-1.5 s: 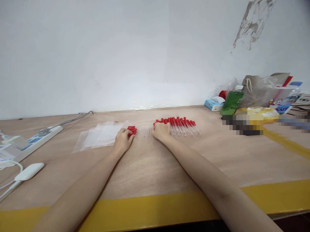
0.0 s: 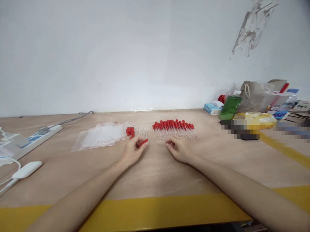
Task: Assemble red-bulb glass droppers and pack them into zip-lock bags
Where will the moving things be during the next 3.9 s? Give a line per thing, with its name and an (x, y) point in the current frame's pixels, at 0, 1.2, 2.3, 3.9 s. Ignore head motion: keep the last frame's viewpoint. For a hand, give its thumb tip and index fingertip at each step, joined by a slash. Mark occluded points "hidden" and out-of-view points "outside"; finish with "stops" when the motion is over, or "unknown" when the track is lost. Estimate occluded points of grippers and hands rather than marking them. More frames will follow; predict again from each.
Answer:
red rubber bulb: (144, 142) (150, 152) (154, 145) hidden
clear glass dropper tube: (164, 142) (161, 149) (164, 150) hidden
left hand: (147, 144)/(145, 143) (154, 153)/(155, 154) (148, 144)/(148, 138) (133, 136)/(135, 134)
right hand: (169, 145)/(167, 145) (168, 149)/(162, 150) (163, 150)/(165, 156) unknown

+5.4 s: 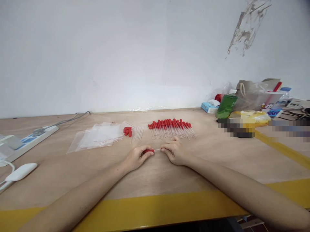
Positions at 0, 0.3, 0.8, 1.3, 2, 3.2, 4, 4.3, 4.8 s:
red rubber bulb: (149, 151) (149, 152) (150, 146) (154, 126) hidden hidden hidden hidden hidden
clear glass dropper tube: (160, 150) (160, 152) (161, 149) (157, 133) hidden hidden hidden hidden hidden
red rubber bulb: hidden hidden hidden hidden hidden (131, 134) (145, 144) (146, 145) (148, 149)
clear glass dropper tube: hidden hidden hidden hidden (139, 136) (158, 144) (158, 143) (157, 144) (158, 147)
left hand: (153, 153)/(154, 153) (153, 154)/(154, 154) (147, 148)/(146, 141) (132, 137)/(130, 136) (131, 140)/(131, 139) (134, 138)/(132, 142) (149, 146)/(150, 144) (150, 146)/(150, 145) (151, 150)/(151, 151)
right hand: (163, 149)/(161, 152) (161, 151)/(160, 156) (163, 149)/(160, 150) (154, 130)/(157, 134) (137, 138)/(140, 140) (161, 148)/(163, 145) (163, 144)/(162, 145) (163, 144)/(162, 145) (162, 146)/(162, 148)

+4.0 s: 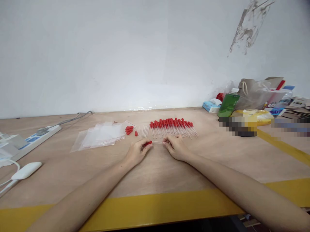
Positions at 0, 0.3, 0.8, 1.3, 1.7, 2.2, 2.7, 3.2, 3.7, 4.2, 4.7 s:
red rubber bulb: (148, 143) (148, 144) (150, 148) (151, 151) (150, 151) (154, 134) (155, 122) hidden hidden hidden hidden
clear glass dropper tube: (160, 142) (160, 143) (161, 146) (161, 149) (159, 149) (164, 141) hidden hidden hidden hidden hidden
left hand: (152, 145)/(152, 143) (152, 145)/(152, 144) (154, 149)/(153, 150) (155, 152)/(154, 153) (153, 152)/(154, 152) (140, 138)/(139, 134) (135, 137)/(133, 135) (129, 121)/(128, 122) (134, 127)/(134, 134) (135, 131)/(132, 129) (135, 135)/(137, 136)
right hand: (165, 143)/(164, 144) (165, 143)/(164, 144) (164, 145)/(164, 147) (162, 147)/(164, 152) (159, 147)/(161, 154) (165, 142)/(163, 144) (155, 125)/(157, 131) (153, 127)/(157, 130) (147, 131)/(150, 133) (148, 131)/(149, 132) (173, 133)/(174, 134)

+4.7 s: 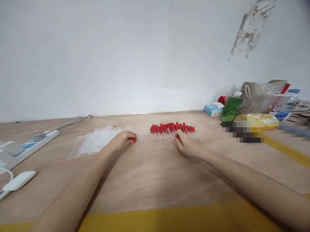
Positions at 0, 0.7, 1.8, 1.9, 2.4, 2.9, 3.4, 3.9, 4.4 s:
red rubber bulb: (133, 138) (135, 129) (150, 152) (151, 151) (150, 152) (150, 150) (163, 128) hidden hidden
clear glass dropper tube: (171, 135) (173, 139) (162, 151) (162, 151) (161, 152) (160, 153) (166, 136) hidden hidden
left hand: (135, 141)/(137, 141) (137, 132)/(138, 130) (155, 151)/(156, 153) (155, 152)/(156, 153) (156, 154)/(155, 155) (152, 151)/(153, 145) (139, 143)/(138, 138) (138, 141)/(131, 132) (132, 138)/(134, 137)
right hand: (175, 139)/(175, 140) (175, 143)/(171, 139) (165, 152)/(163, 153) (165, 151)/(162, 152) (162, 151)/(161, 154) (162, 154)/(162, 157) (165, 132)/(168, 137) (150, 138)/(152, 139) (148, 138)/(150, 138)

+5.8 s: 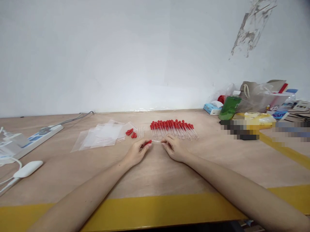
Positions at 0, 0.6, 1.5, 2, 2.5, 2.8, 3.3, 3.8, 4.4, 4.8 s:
red rubber bulb: (148, 142) (149, 149) (150, 149) (163, 128) (148, 127) (148, 127) hidden hidden hidden hidden
clear glass dropper tube: (159, 142) (160, 147) (160, 149) (169, 139) (149, 134) hidden hidden hidden hidden hidden
red rubber bulb: hidden hidden hidden hidden hidden hidden (133, 134) (133, 135) (152, 143) (151, 144)
clear glass dropper tube: hidden hidden hidden hidden hidden hidden hidden (165, 133) (163, 144) (162, 146)
left hand: (151, 145)/(152, 143) (152, 150)/(153, 151) (153, 151)/(155, 150) (136, 135)/(136, 135) (131, 135)/(134, 131) (134, 135)/(136, 133) (135, 137)/(136, 132) (137, 135)/(137, 132) (153, 143)/(153, 139) (155, 146)/(156, 143)
right hand: (164, 144)/(161, 144) (165, 146)/(162, 147) (161, 147)/(161, 155) (167, 138)/(167, 142) (148, 131)/(150, 134) (148, 131)/(151, 134) (144, 132)/(145, 133) (166, 135)/(166, 137) (167, 148)/(164, 146) (166, 149)/(162, 149)

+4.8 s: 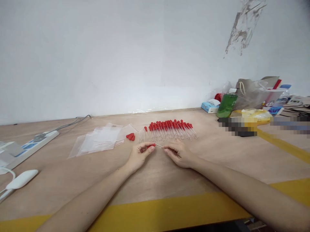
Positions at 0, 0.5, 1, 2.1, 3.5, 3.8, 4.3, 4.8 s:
red rubber bulb: (151, 146) (151, 152) (152, 157) (152, 129) hidden hidden hidden hidden
clear glass dropper tube: (162, 148) (163, 152) (165, 155) (158, 138) hidden hidden hidden hidden
red rubber bulb: hidden hidden hidden hidden (136, 132) (152, 145) (151, 147) (154, 155)
clear glass dropper tube: hidden hidden hidden hidden (161, 130) (164, 143) (162, 148) (166, 153)
left hand: (155, 148)/(155, 145) (155, 154)/(157, 153) (156, 159)/(158, 158) (132, 138)/(133, 133) (137, 134)/(136, 130) (153, 147)/(156, 145) (155, 149)/(156, 148) (158, 156)/(160, 156)
right hand: (166, 151)/(162, 150) (168, 152)/(163, 154) (167, 156)/(166, 163) (155, 137)/(160, 142) (166, 133)/(162, 130) (169, 145)/(164, 144) (166, 150)/(165, 151) (169, 154)/(170, 156)

